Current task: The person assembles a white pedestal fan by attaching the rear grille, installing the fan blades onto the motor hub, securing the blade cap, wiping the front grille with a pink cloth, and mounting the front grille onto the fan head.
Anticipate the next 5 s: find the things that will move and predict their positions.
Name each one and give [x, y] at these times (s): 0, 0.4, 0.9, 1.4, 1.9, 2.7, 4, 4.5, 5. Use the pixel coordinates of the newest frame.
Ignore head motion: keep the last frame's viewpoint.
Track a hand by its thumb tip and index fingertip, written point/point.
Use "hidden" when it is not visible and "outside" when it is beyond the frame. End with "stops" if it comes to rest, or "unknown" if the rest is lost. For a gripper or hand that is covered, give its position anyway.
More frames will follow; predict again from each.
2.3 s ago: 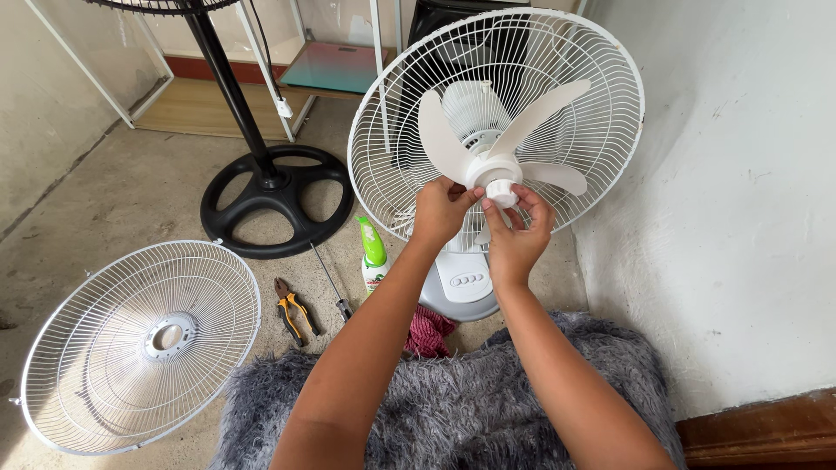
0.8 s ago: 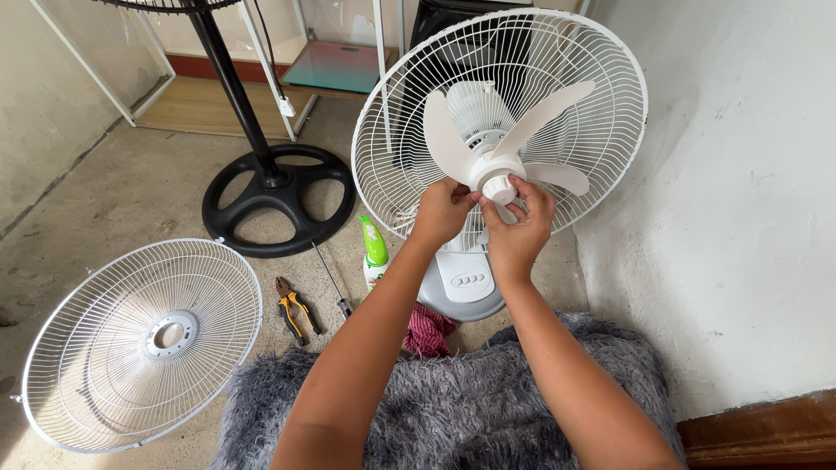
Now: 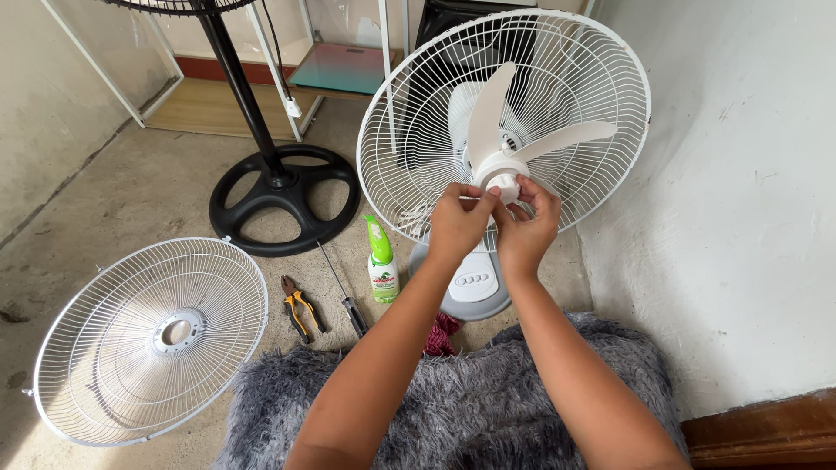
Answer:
white fan blade propeller: [500, 161] [496, 163] [494, 163] [498, 165] [492, 164] [488, 164] stops
left hand: [496, 191]/[476, 194] [501, 188]/[476, 193] [500, 192]/[479, 192] [506, 197]/[482, 188] [497, 194]/[483, 194] [493, 195]/[475, 189] [511, 204]/[488, 185] [503, 199]/[468, 197] [502, 217]/[498, 185]
right hand: [492, 198]/[516, 179] [534, 203]/[531, 151] [488, 241]/[520, 200] [533, 178]/[534, 153] [517, 181]/[520, 155] [510, 157]/[499, 138] [521, 168]/[508, 160] stops

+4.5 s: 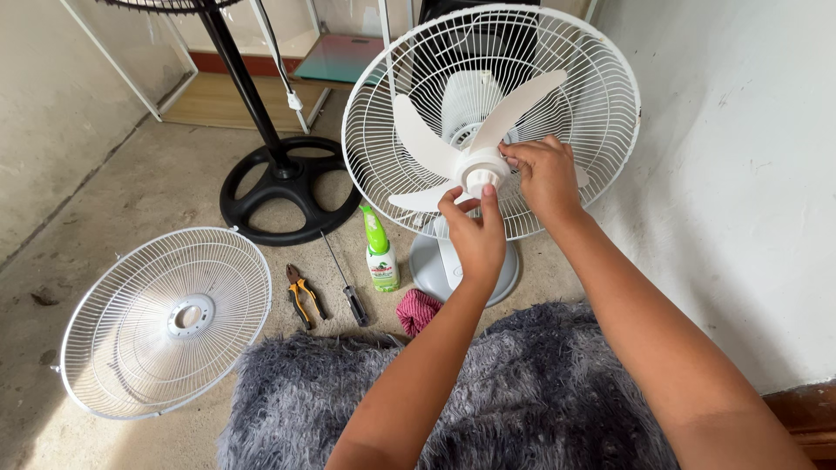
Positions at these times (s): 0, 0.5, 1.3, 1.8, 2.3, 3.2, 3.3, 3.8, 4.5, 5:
white round blade cap: [481, 181] [479, 181] [491, 178] [488, 180] [494, 179] [495, 183] [495, 183] [500, 187] [493, 182] [497, 179]
left hand: [493, 190]/[461, 187] [493, 207]/[487, 176] [494, 198]/[483, 170] [448, 170]/[426, 160] [473, 164]/[457, 151] [474, 166]/[464, 156] stops
right hand: [513, 159]/[502, 150] [512, 159]/[499, 149] [510, 174]/[522, 151] [484, 192]/[505, 171] [477, 192]/[511, 168] [517, 173]/[489, 196] [518, 172]/[488, 195] [486, 195]/[517, 184] [475, 187]/[511, 183] [489, 177]/[511, 185]

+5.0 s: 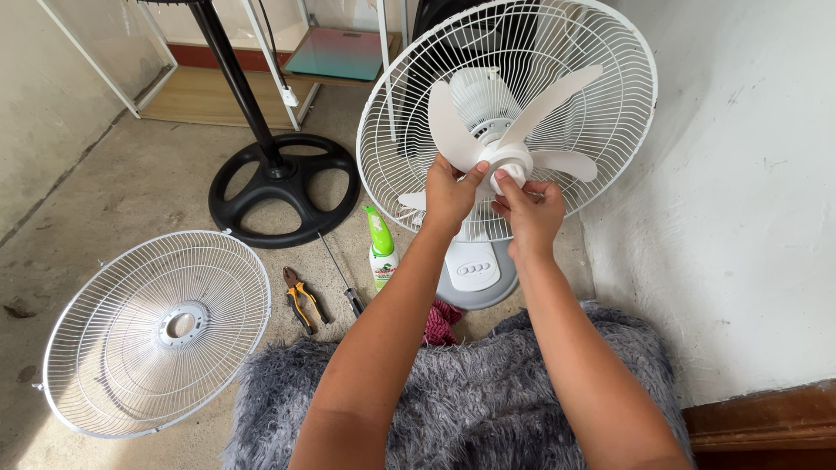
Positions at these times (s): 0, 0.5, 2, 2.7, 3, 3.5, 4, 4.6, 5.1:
left hand: [485, 164]/[473, 153] [485, 164]/[474, 154] [485, 169]/[472, 152] [486, 171]/[473, 155] [487, 172]/[473, 153] [488, 171]/[473, 153] [488, 174]/[475, 155] [456, 122]/[448, 119] [470, 204]/[462, 191]
right hand: [502, 175]/[523, 183] [528, 166]/[497, 188] [524, 169]/[498, 186] [516, 173]/[510, 185] [511, 170]/[508, 191] [493, 187]/[524, 170] [499, 184]/[531, 169] [496, 187]/[518, 168] [495, 184]/[516, 165]

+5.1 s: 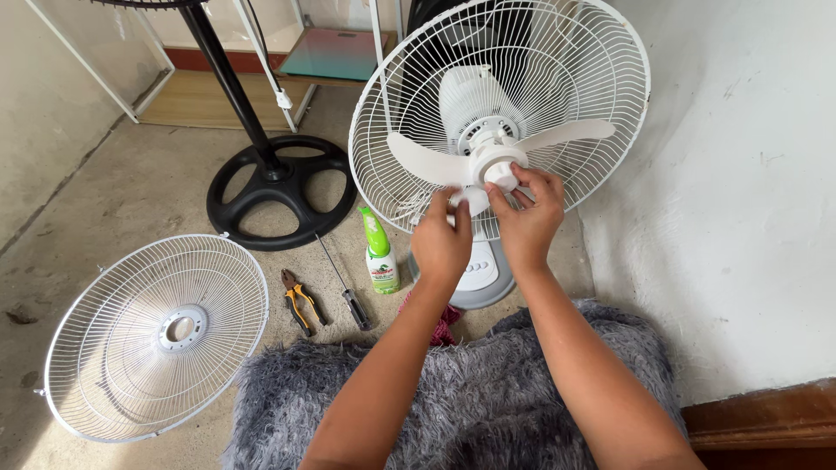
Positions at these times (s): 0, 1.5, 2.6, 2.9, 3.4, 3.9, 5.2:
left hand: [465, 207]/[457, 194] [478, 253]/[476, 255] [490, 179]/[495, 194] [486, 176]/[500, 182] stops
right hand: [489, 186]/[509, 168] [490, 189]/[511, 165] [500, 191]/[513, 168] [538, 181]/[516, 149] [521, 274]/[514, 273] [529, 164]/[513, 124] [526, 222]/[530, 170]

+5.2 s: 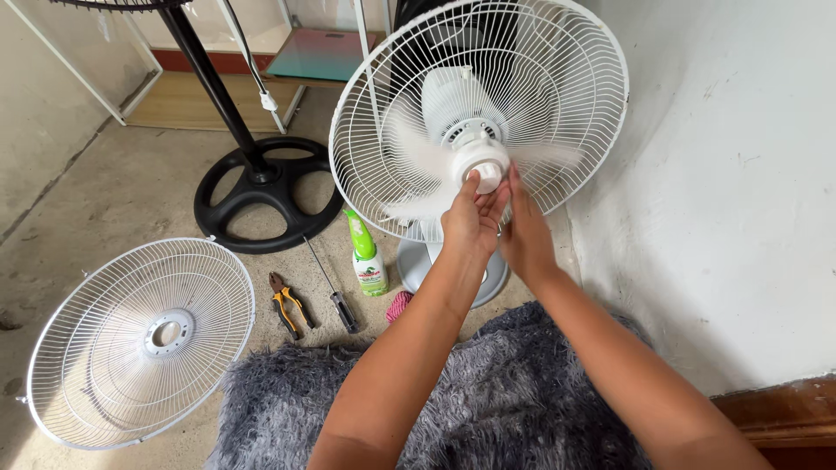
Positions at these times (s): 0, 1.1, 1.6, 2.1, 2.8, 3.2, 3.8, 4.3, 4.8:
right hand: [512, 222]/[514, 171] [530, 203]/[521, 178] [507, 175]/[483, 142] [463, 250]/[482, 203] [508, 164]/[479, 128] [479, 244]/[488, 202] [462, 185]/[412, 180] [501, 155]/[476, 134] [516, 229]/[506, 213]

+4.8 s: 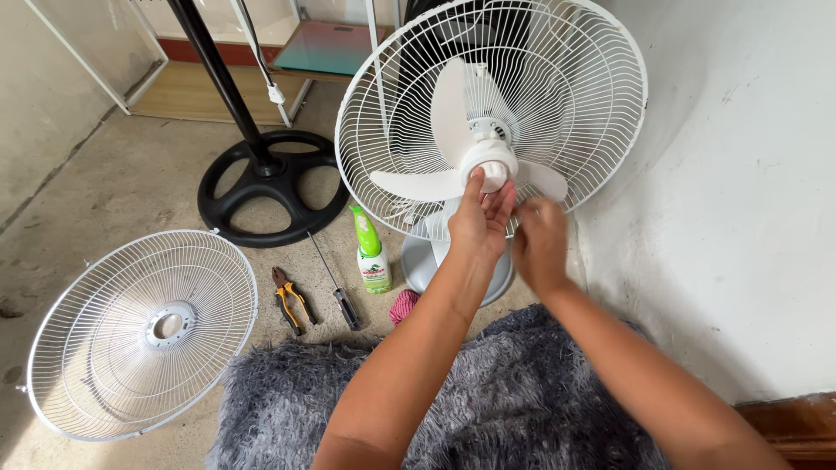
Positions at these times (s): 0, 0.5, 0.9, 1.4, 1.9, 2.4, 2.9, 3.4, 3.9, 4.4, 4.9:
white fan blade propeller: [485, 155] [466, 157] [479, 157] [475, 159] [479, 159] [478, 158] [481, 155] [480, 158] [478, 156] [465, 165] [486, 157]
left hand: [476, 172]/[486, 176] [466, 175]/[481, 176] [466, 188]/[492, 189] [473, 192]/[489, 177] [470, 173]/[509, 184] [464, 184]/[511, 188] [464, 174]/[501, 186] [467, 175]/[498, 184] [466, 176]/[496, 183] [469, 176]/[500, 180] [472, 179]/[503, 189]
right hand: [524, 229]/[514, 213] [482, 176]/[478, 122] [542, 205]/[528, 179] [511, 164]/[490, 141] [540, 204]/[531, 185] [503, 156]/[500, 148] [521, 181]/[521, 167] [541, 176]/[529, 147] [482, 237]/[481, 207] [488, 166]/[466, 144] [521, 209]/[525, 165]

